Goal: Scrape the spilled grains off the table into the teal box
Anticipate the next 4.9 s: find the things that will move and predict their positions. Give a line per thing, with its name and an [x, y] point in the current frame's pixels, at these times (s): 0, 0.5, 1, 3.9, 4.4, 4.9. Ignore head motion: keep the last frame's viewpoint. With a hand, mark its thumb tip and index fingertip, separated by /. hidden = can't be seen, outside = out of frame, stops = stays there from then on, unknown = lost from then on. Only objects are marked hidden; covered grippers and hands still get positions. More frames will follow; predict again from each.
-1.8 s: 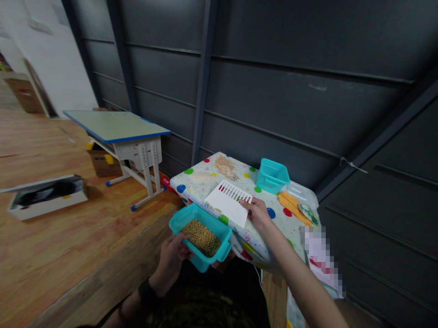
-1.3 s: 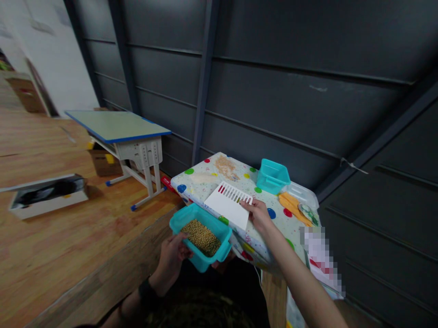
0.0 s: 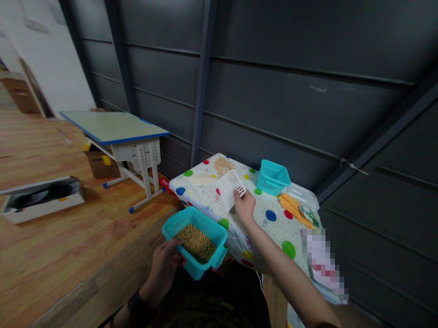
white slotted plastic scraper: [231, 189] [236, 171] [229, 174] [228, 180] [230, 176] [225, 177]
right hand: [236, 190]/[234, 193] [242, 172]/[242, 172] [234, 178]/[234, 179] [231, 185]/[229, 186] [234, 183]/[233, 183] [228, 187]/[228, 188]

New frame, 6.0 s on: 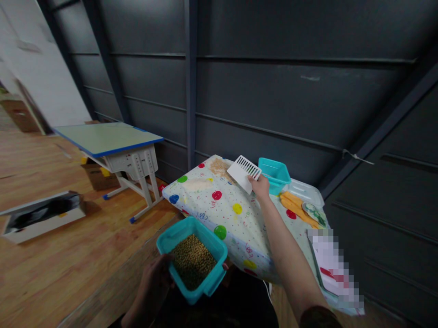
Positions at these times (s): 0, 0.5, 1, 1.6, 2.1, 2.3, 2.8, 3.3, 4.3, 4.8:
teal plastic box with grains: hidden [192, 258] [194, 259] [194, 260] [194, 260] [194, 260] [195, 260] [199, 263] [206, 270] [205, 270]
white slotted plastic scraper: [244, 173] [239, 175] [238, 176] [236, 178] [233, 179] [232, 180] [233, 181] [240, 180] [235, 188] [231, 187]
right hand: [249, 177]/[249, 175] [247, 181]/[247, 185] [245, 181]/[246, 185] [242, 181]/[245, 186] [239, 182]/[245, 188] [237, 181]/[243, 188] [236, 181]/[245, 187] [245, 183]/[248, 188] [244, 193]/[241, 192] [242, 193]/[237, 192]

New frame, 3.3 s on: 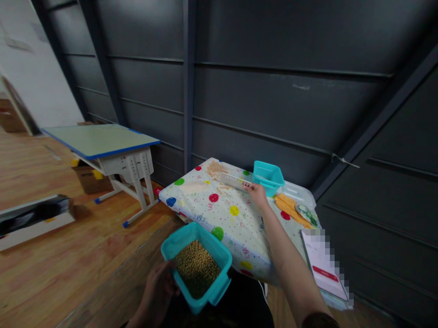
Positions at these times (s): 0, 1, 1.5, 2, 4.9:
teal plastic box with grains: [196, 265] [203, 271] stops
white slotted plastic scraper: [236, 182] [232, 190] [228, 189] [228, 191] hidden
left hand: [177, 259]/[173, 273] [188, 265]/[181, 277] stops
right hand: [241, 185]/[244, 190] [240, 195]/[237, 194] [238, 195]/[234, 194] [236, 196]/[233, 197] unknown

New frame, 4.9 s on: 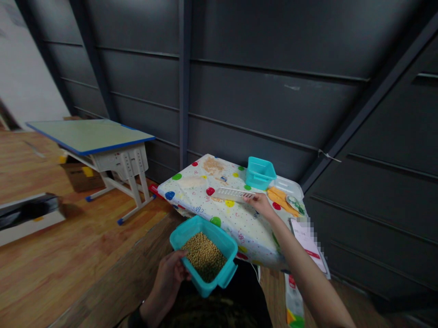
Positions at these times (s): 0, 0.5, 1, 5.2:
white slotted plastic scraper: hidden [234, 194] [235, 196] [233, 210]

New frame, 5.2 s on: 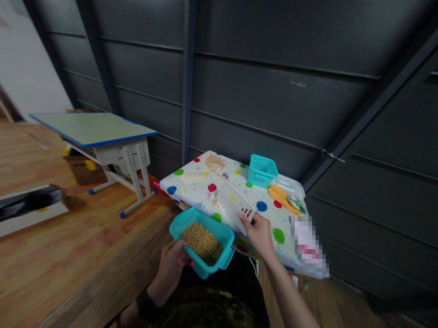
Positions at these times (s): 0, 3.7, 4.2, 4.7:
white slotted plastic scraper: [235, 206] [234, 191] [227, 209] [236, 193]
right hand: [241, 212]/[239, 219] [241, 194]/[245, 203] [235, 213]/[238, 224] [242, 199]/[243, 208]

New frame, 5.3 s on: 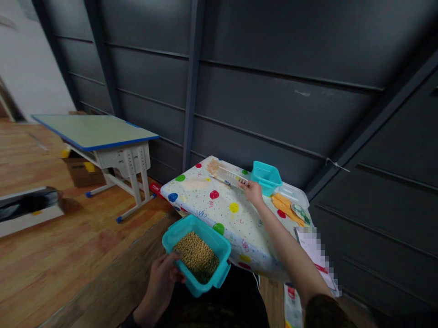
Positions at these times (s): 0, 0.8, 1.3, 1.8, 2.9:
white slotted plastic scraper: [233, 178] [232, 179] [231, 183] [232, 184] [238, 186]

